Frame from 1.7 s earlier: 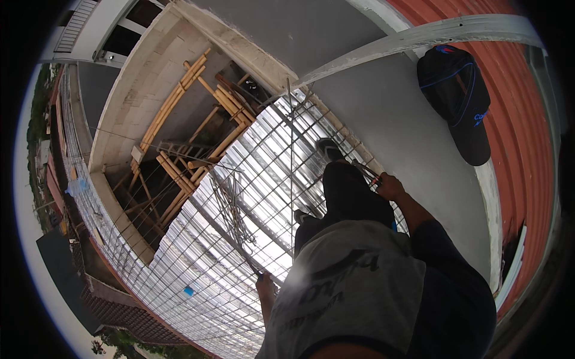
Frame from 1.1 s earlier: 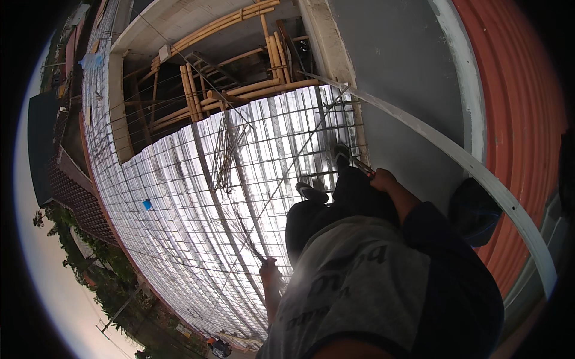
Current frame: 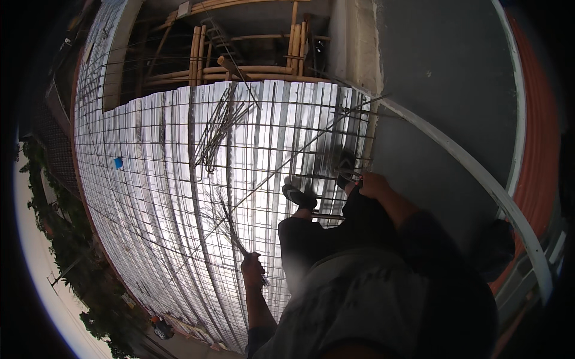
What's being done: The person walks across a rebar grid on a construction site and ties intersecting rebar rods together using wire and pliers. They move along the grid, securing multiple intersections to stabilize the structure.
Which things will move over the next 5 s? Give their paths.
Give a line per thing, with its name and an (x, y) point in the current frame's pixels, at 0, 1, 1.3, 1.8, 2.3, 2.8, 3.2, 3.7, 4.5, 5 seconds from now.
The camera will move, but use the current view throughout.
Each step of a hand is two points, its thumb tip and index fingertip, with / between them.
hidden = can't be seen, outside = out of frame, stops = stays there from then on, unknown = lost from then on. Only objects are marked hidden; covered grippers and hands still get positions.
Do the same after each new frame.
metal pliers with orange-marked handles: (351, 177) (313, 134) (311, 132) (317, 137) (323, 141) (323, 139) (320, 139) (283, 144) hidden hidden
bundle of thin tie wires: (241, 247) (250, 166) (249, 144) (250, 149) (247, 154) (243, 161) (243, 162) (237, 163) (241, 144) (247, 139)
long steel rebar rod: (256, 188) (286, 154) (289, 156) (290, 160) (290, 164) (286, 165) (283, 165) (244, 194) stops
left hand: (255, 254)/(260, 255) (265, 162)/(266, 166) (262, 144)/(263, 148) (262, 146)/(263, 152) (259, 150)/(261, 155) (255, 156)/(257, 161) (256, 156)/(259, 161) (244, 160)/(250, 160) (243, 140)/(249, 136) (252, 135)/(257, 135)
right hand: (361, 190)/(364, 179) (325, 139)/(323, 132) (323, 141)/(323, 133) (329, 146)/(328, 138) (333, 150)/(333, 142) (333, 149)/(332, 142) (331, 146)/(330, 139) (297, 146)/(293, 139) (269, 157)/(267, 155) (277, 151)/(275, 149)

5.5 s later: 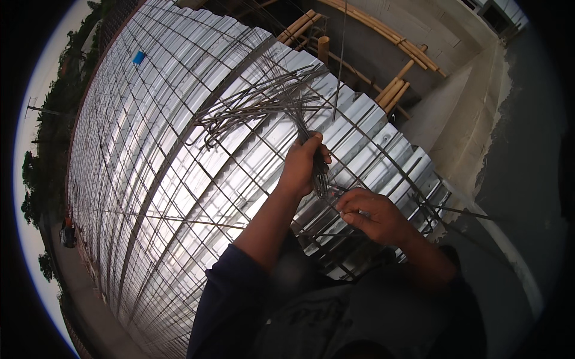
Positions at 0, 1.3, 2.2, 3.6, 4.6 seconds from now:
bundle of thin tie wires: (303, 135) (243, 163) (252, 178) stops
single strand of tie wire: (331, 205) (423, 178) (283, 171) (404, 165) (285, 159)
left hand: (320, 136)/(322, 138) (267, 142)/(265, 149) (195, 108)/(204, 101) (403, 169)/(404, 176) (186, 146)/(187, 139)
right hand: (349, 218)/(347, 213) (435, 170)/(430, 172) (354, 228)/(357, 223) (405, 176)/(402, 151) (416, 168)/(413, 168)

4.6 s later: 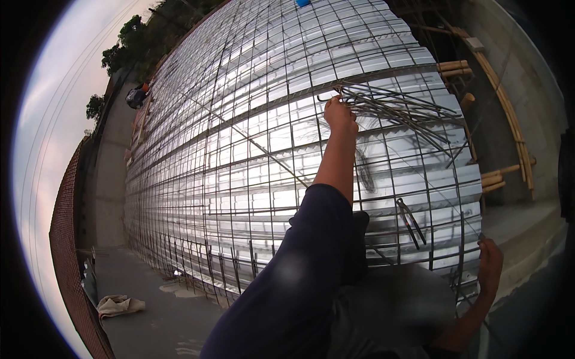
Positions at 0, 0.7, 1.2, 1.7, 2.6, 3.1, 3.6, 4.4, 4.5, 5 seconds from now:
single strand of tie wire: (413, 168) (464, 170) (462, 211) (449, 200) (429, 165) (431, 160) (461, 190) (449, 215) (476, 211) (477, 204)
left hand: (337, 99)/(339, 94) (388, 94)/(394, 95) (467, 172)/(468, 177) (464, 157)/(467, 160) (370, 85)/(379, 87) (399, 89)/(407, 95) (462, 145)/(466, 151) (479, 168)/(479, 178) (476, 158)/(477, 167) (471, 148)/(473, 157)
right hand: (486, 244)/(483, 244) (530, 247)/(529, 240) (467, 229)/(460, 228) (432, 239)/(430, 239) (463, 234)/(463, 232) (467, 231)/(484, 218) (451, 223)/(449, 220) (435, 248)/(430, 257) (477, 260)/(463, 265) (483, 241)/(475, 243)

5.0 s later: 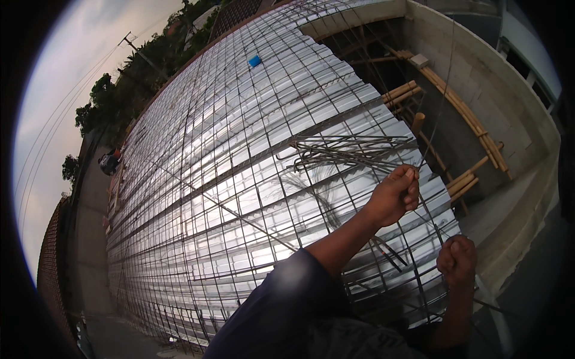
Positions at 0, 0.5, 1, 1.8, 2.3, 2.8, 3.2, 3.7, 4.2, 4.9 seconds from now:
single strand of tie wire: (431, 215) (410, 221) (429, 205) (409, 213) (411, 210) (383, 222) (409, 218) (422, 238) (428, 236) (427, 240)
left hand: (411, 171)/(415, 177) (401, 164)/(409, 168) (398, 164)/(405, 169) (397, 165)/(399, 168) (376, 151)/(379, 155) (373, 151)/(372, 155) (400, 167)/(395, 146) (415, 215)/(415, 214) (420, 217)/(420, 214) (417, 239)/(415, 235)
right hand: (450, 244)/(443, 248) (416, 259)/(414, 259) (445, 233)/(438, 235) (414, 244)/(409, 249) (429, 249)/(422, 250) (402, 256)/(394, 258) (432, 245)/(431, 243) (434, 264)/(433, 265) (442, 260)/(434, 258) (438, 249)/(437, 248)

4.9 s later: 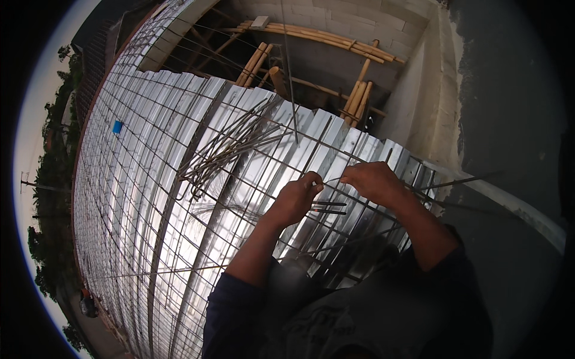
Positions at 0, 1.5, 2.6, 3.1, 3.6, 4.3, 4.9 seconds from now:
single strand of tie wire: (332, 181) (330, 163) (334, 188) (334, 176) (329, 171) (323, 163) (323, 170)
left hand: (318, 189)/(316, 185) (307, 172)/(307, 172) (318, 200)/(312, 193) (316, 180)/(315, 179) (303, 178)/(303, 185) (298, 169)/(297, 172) (298, 175)/(297, 174)
right hand: (349, 181)/(349, 180) (358, 164)/(359, 155) (354, 193)/(359, 194) (354, 168)/(356, 170) (354, 170)/(352, 155) (350, 173)/(348, 163) (347, 176)/(346, 173)

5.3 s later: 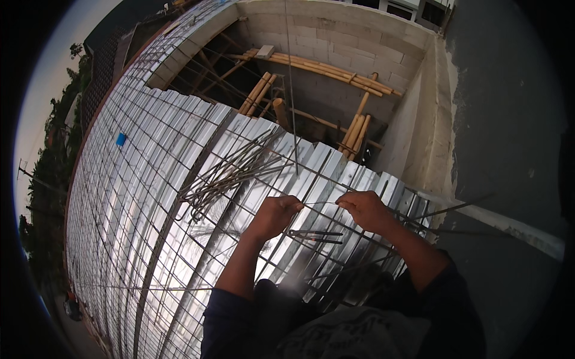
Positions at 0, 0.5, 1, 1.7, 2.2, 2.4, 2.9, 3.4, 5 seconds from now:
single strand of tie wire: (320, 203) (314, 212) (322, 202) (343, 212) (374, 237) (376, 249) (402, 262) (403, 259) (394, 255)
left hand: (301, 205)/(298, 208) (292, 208)/(290, 208) (291, 212)/(288, 216) (304, 219)/(302, 220) (328, 223)/(322, 226) (354, 248)/(348, 248) (362, 276)/(368, 259) (353, 280)/(361, 265) (409, 264)/(412, 265)
right hand: (344, 209)/(340, 204) (338, 218)/(338, 222) (355, 201)/(355, 201) (382, 212)/(383, 213) (419, 260)/(419, 258) (403, 275)/(405, 260) (409, 265)/(404, 265) (406, 258)/(403, 261) (396, 252)/(397, 258)

